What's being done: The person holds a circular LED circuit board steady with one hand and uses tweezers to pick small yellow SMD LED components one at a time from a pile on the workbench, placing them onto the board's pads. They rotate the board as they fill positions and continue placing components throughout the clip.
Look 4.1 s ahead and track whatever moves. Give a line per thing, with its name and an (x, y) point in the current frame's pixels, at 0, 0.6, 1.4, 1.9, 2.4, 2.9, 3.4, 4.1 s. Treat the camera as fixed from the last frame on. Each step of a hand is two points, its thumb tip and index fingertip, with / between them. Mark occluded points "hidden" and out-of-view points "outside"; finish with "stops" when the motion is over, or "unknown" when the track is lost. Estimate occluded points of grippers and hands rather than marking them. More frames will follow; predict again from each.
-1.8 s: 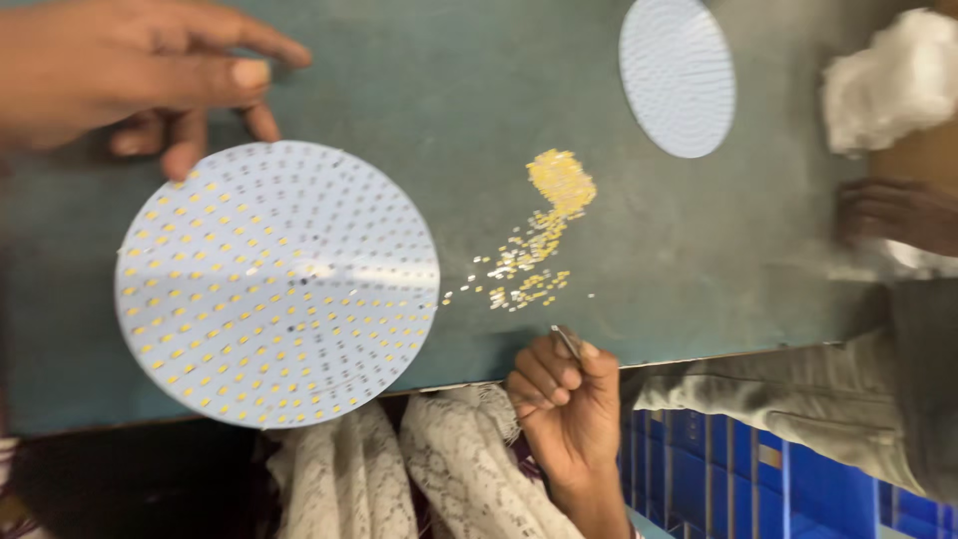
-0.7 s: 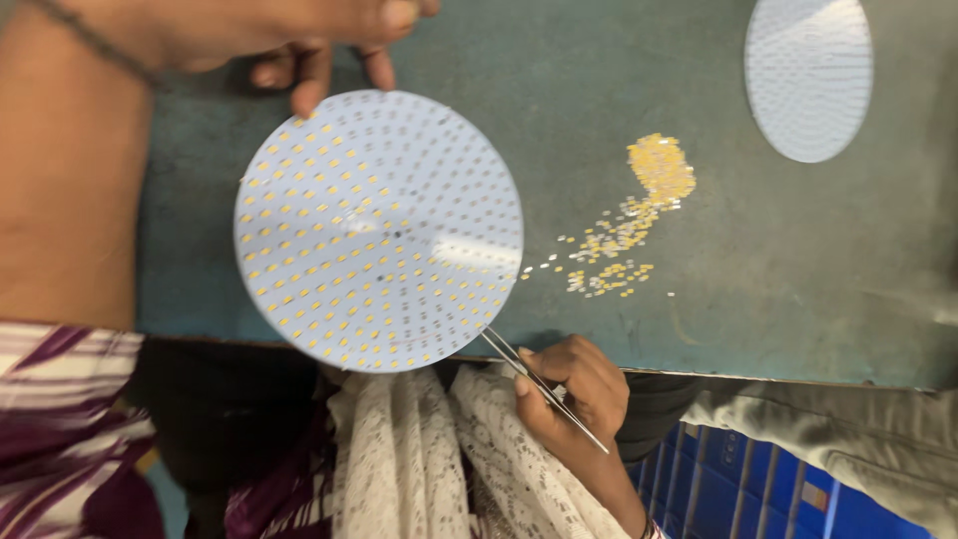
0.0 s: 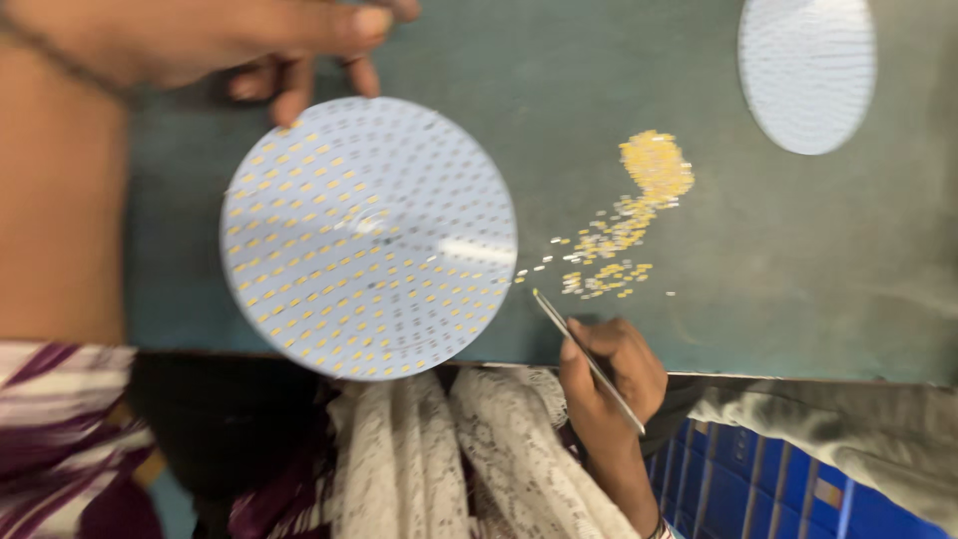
round white LED circuit board with yellow LEDs: (368, 238) (371, 239) (363, 244) (383, 241) (361, 249) (345, 266) (348, 266) (403, 254)
metal tweezers: (588, 361) (518, 413) (578, 355) (494, 407) (558, 370) (607, 329) (620, 329) (465, 412)
left hand: (363, 27)/(378, 32) (371, 45)/(358, 75) (367, 36)/(381, 22) (367, 54)/(341, 97) (358, 46)/(391, 24) (335, 31)/(367, 32) (345, 35)/(366, 31) (351, 56)/(367, 29)
right hand: (561, 335)/(578, 339) (498, 380)/(513, 383) (556, 328)/(573, 334) (472, 377)/(490, 383) (538, 343)/(551, 343) (586, 306)/(598, 297) (593, 299)/(603, 288) (446, 386)/(460, 381)

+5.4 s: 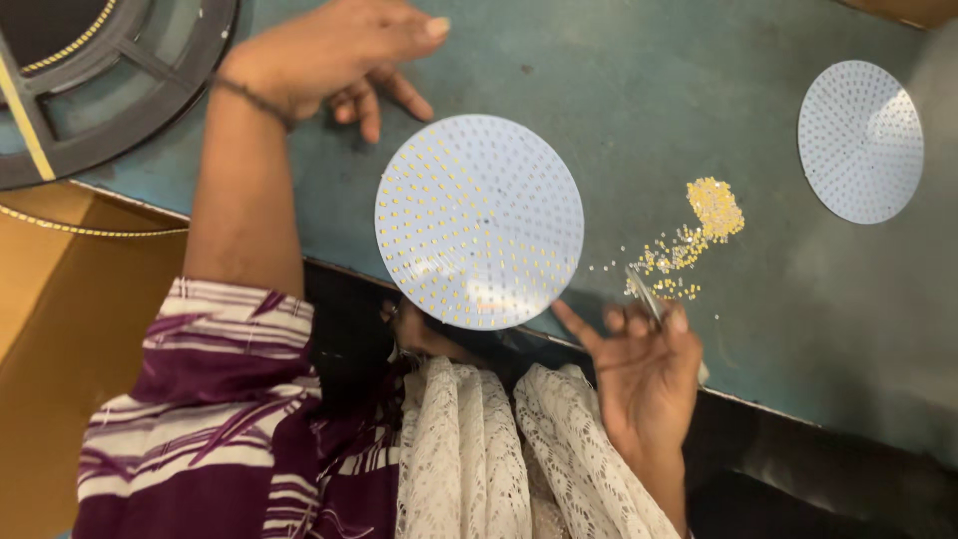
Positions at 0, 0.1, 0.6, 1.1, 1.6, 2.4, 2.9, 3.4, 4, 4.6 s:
round white LED circuit board with yellow LEDs: (479, 222) (470, 209) (469, 182) (450, 179) (450, 179) (450, 179) (450, 179) (414, 178) (424, 203) (435, 193)
metal tweezers: (665, 320) (663, 296) (682, 337) (604, 462) (582, 450) (539, 451) (603, 358) (604, 220) (604, 193) (680, 223)
pile of small yellow SMD LEDs: (705, 223) (705, 223) (705, 223) (705, 223) (705, 223) (705, 223) (705, 223) (636, 201) (610, 183) (620, 206)
left hand: (434, 25)/(422, 55) (391, 43)/(392, 54) (395, 149)/(392, 91) (547, 475)/(550, 454) (520, 450)/(527, 438) (428, 461)/(437, 442) (288, 307)/(294, 310) (349, 108)/(317, 48) (375, 143)/(353, 106) (389, 135)/(369, 103)
right hand: (679, 313)/(662, 321) (682, 299)/(663, 308) (679, 323)/(674, 312) (572, 464)/(571, 444) (562, 465)/(559, 441) (520, 452)/(509, 431) (608, 362)/(591, 343) (613, 230)/(596, 212) (628, 198)/(598, 203) (692, 237)/(671, 219)

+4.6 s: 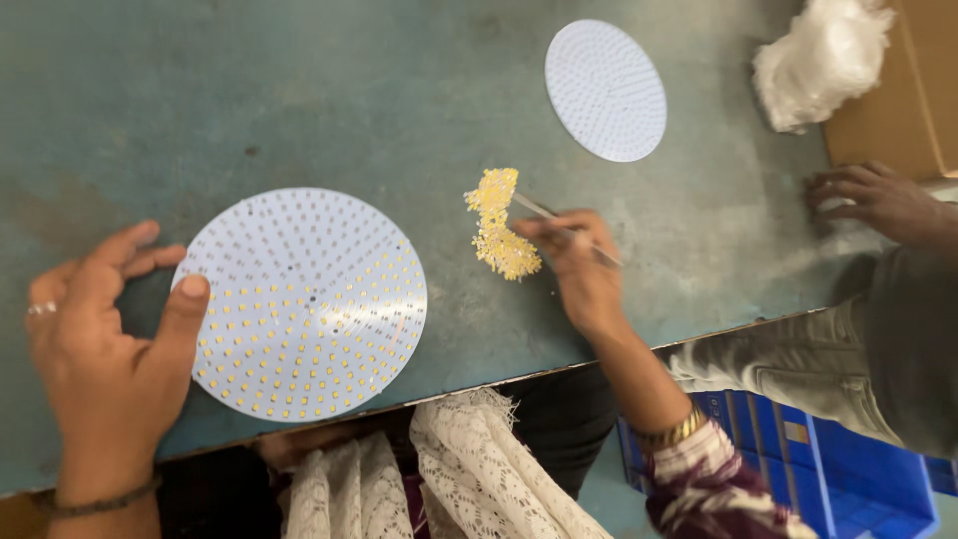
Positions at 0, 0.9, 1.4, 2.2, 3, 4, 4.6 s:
round white LED circuit board with yellow LEDs: (299, 305) (303, 302) (349, 284) (364, 277) (375, 276) (369, 282) (379, 279)
metal tweezers: (566, 231) (588, 200) (636, 252) (551, 365) (555, 344) (555, 320) (553, 338)
pile of small yellow SMD LEDs: (500, 225) (516, 206) (541, 194) stops
left hand: (202, 282)/(154, 254) (215, 277)/(164, 250) (232, 210)/(200, 164) (336, 114)/(349, 129) (345, 119)/(354, 130) (336, 129)/(354, 123) (343, 132)/(360, 122)
right hand: (582, 241)/(554, 228) (596, 195)/(572, 186) (644, 251)/(627, 221) (532, 360)/(546, 351) (533, 333)/(548, 332) (538, 309)/(546, 306) (527, 331)/(541, 326)

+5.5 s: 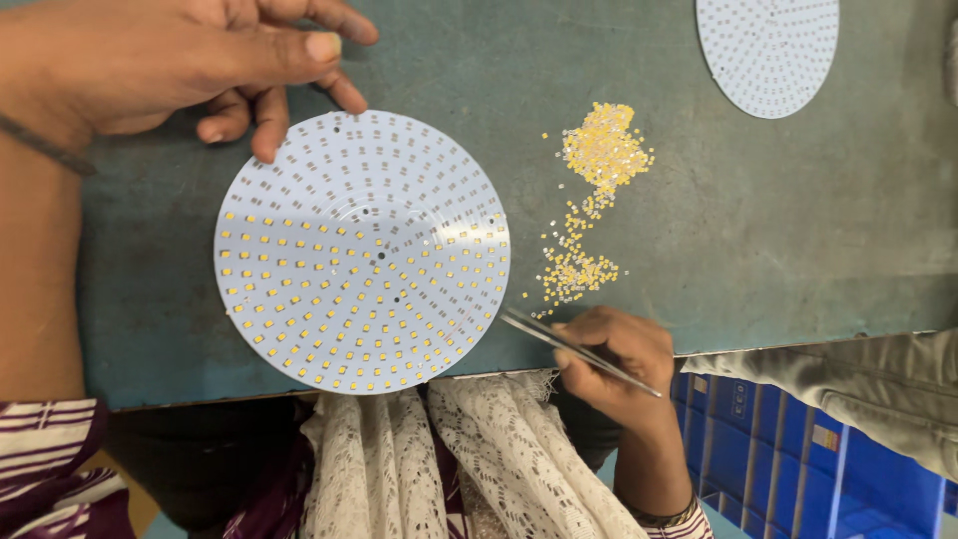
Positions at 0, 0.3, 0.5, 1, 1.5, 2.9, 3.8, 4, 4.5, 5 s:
round white LED circuit board with yellow LEDs: (362, 252) (361, 252) (361, 254) (369, 254) (363, 254) (374, 254) (383, 249) (388, 248) (378, 248) (373, 251)
metal tweezers: (581, 352) (595, 344) (594, 344) (584, 330) (625, 323) (587, 317) (597, 315) (571, 326) (627, 306) (633, 309)
left hand: (333, 46)/(359, 33) (329, 48)/(355, 35) (329, 49)/(357, 34) (339, 50)/(366, 29) (329, 52)/(364, 49) (348, 58)/(379, 49) (355, 51)/(388, 39) (361, 48)/(387, 34) (353, 53)/(384, 42) (343, 56)/(372, 49)
right hand: (556, 347)/(575, 342) (570, 336)/(591, 334) (568, 335)/(588, 335) (559, 331)/(573, 323) (596, 304)/(609, 304) (559, 313)/(572, 305) (565, 307)/(577, 299) (544, 321)/(559, 316) (598, 288)/(608, 284) (604, 290)/(615, 289)

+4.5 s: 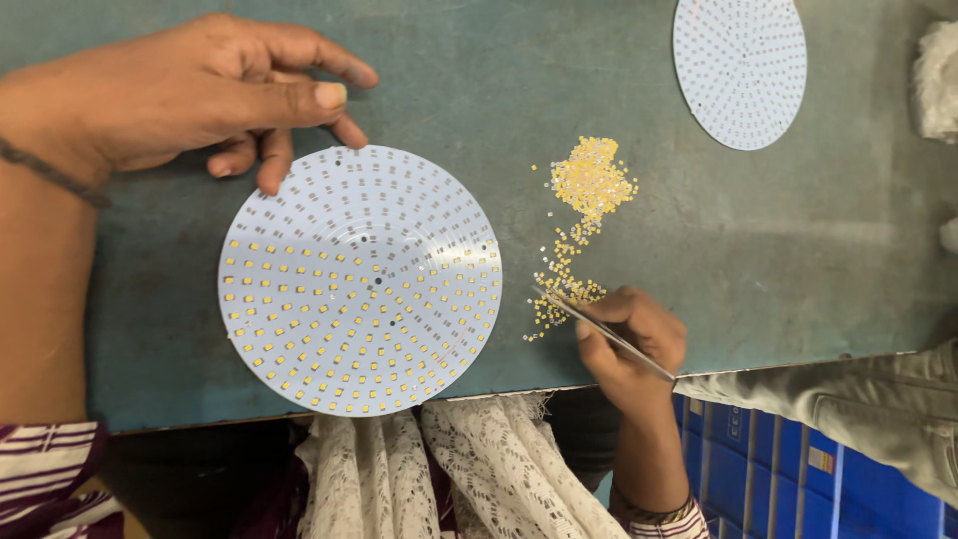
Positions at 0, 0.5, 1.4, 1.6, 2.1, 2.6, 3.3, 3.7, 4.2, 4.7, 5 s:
round white LED circuit board with yellow LEDs: (361, 280) (356, 282) (370, 280) (363, 281) (360, 281) (366, 280) (381, 276) (363, 282) (358, 283) (358, 286) (371, 284)
metal tweezers: (606, 334) (612, 336) (557, 365) (607, 337) (609, 326) (608, 334) (541, 413) (602, 393) (591, 402) (589, 397) (568, 413)
left hand: (336, 98)/(368, 85) (327, 100)/(358, 90) (344, 96)/(368, 73) (343, 99)/(372, 84) (336, 100)/(367, 88) (349, 99)/(378, 83) (364, 91)/(362, 109) (345, 95)/(360, 85) (332, 93)/(351, 85) (338, 94)/(355, 86) (347, 99)/(358, 124)
right hand: (578, 316)/(588, 312) (584, 317)/(595, 316) (531, 359)/(549, 356) (575, 324)/(586, 317) (587, 313)/(600, 310) (583, 320)/(595, 316) (518, 392)/(538, 393) (581, 367)/(602, 379) (567, 376)/(590, 387) (567, 376)/(590, 387) (543, 390)/(566, 399)

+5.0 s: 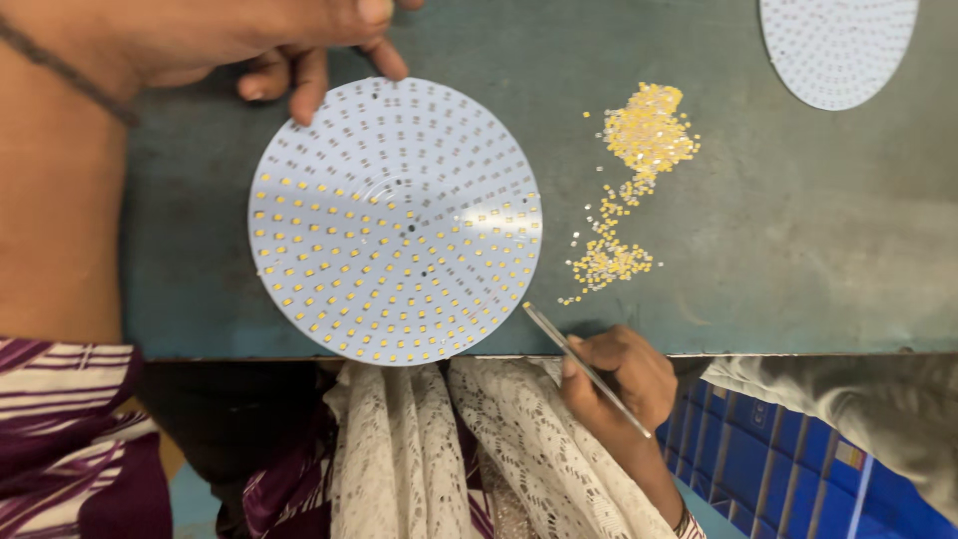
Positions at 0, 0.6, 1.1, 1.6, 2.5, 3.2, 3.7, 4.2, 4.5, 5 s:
round white LED circuit board with yellow LEDs: (395, 222) (399, 221) (389, 225) (376, 228) (404, 226) (387, 229) (381, 230) (390, 229) (416, 224) (402, 230)
metal tweezers: (588, 371) (576, 356) (594, 359) (616, 349) (568, 334) (622, 341) (616, 341) (626, 341) (557, 349) (596, 354)
left hand: (378, 13)/(389, 48) (385, 9)/(388, 56) (373, 16)/(395, 1) (350, 17)/(379, 10) (390, 20)/outside (365, 22)/(402, 13) (360, 24)/(386, 12) (366, 25)/(403, 8) (410, 19)/outside (390, 27)/(420, 12)
right hand: (564, 347)/(587, 357) (547, 341)/(575, 345) (571, 342)/(589, 343) (600, 330)/(616, 336) (540, 325)/(564, 323) (600, 319)/(613, 320) (594, 320)/(611, 324) (606, 320)/(618, 320) (533, 335)/(555, 338) (574, 332)/(590, 337)

